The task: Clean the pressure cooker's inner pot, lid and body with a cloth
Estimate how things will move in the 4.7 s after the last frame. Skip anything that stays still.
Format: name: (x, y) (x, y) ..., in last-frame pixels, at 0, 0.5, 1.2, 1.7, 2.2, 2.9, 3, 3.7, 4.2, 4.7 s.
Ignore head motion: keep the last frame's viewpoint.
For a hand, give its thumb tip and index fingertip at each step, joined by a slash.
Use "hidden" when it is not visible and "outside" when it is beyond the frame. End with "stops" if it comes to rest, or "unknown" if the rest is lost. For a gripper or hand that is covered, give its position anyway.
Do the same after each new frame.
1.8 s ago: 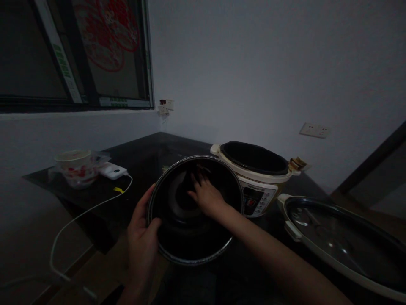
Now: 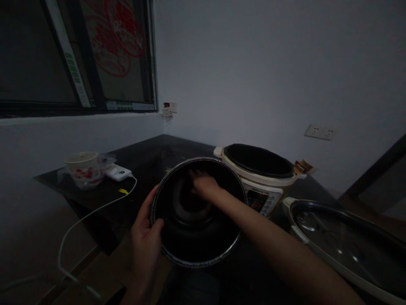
dark cleaning cloth: (192, 180) (180, 208) (202, 186) (185, 212) (194, 189) (189, 216) (192, 215) (207, 188) (182, 223) (185, 181)
right hand: (193, 191)/(187, 173) (178, 219)/(173, 215) (206, 191)/(200, 176) (185, 224)/(178, 217) (201, 194)/(192, 188) (194, 235)/(184, 223) (197, 234)/(188, 223) (210, 195)/(208, 196) (186, 233)/(180, 227) (180, 194)/(179, 176)

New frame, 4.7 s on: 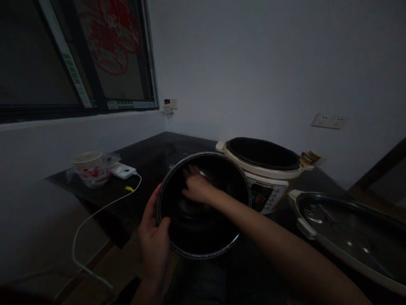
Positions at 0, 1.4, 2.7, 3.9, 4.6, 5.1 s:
dark cleaning cloth: (188, 176) (189, 175) (217, 210) (178, 231) (222, 218) (197, 230)
left hand: (171, 214)/(158, 187) (173, 214)/(159, 188) (174, 207)/(159, 191) (176, 209)/(162, 192) (177, 211)/(164, 191) (172, 206)/(164, 184)
right hand: (183, 189)/(181, 172) (186, 173)/(178, 175) (217, 221)/(214, 214) (170, 267)/(170, 226) (224, 237)/(216, 222) (201, 248)/(194, 230)

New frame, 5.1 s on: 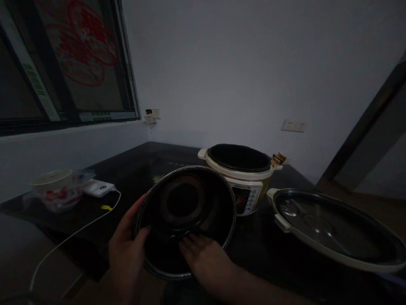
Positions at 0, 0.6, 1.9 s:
dark cleaning cloth: (181, 242) (206, 228) (248, 231)
left hand: (152, 219)/(143, 197) (152, 205)/(146, 184) unknown
right hand: (187, 260)/(179, 242) (206, 247)/(201, 233) (258, 233)/(244, 222)

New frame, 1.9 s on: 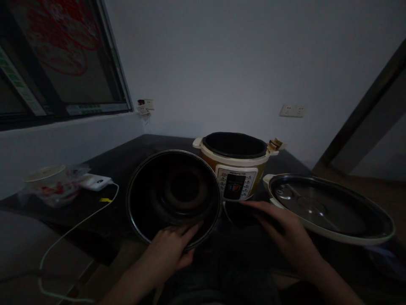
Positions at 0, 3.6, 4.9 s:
dark cleaning cloth: (242, 214) (228, 237) (205, 163)
right hand: (251, 216)/(238, 206) (232, 244)/(228, 221) (212, 165)/(203, 153)

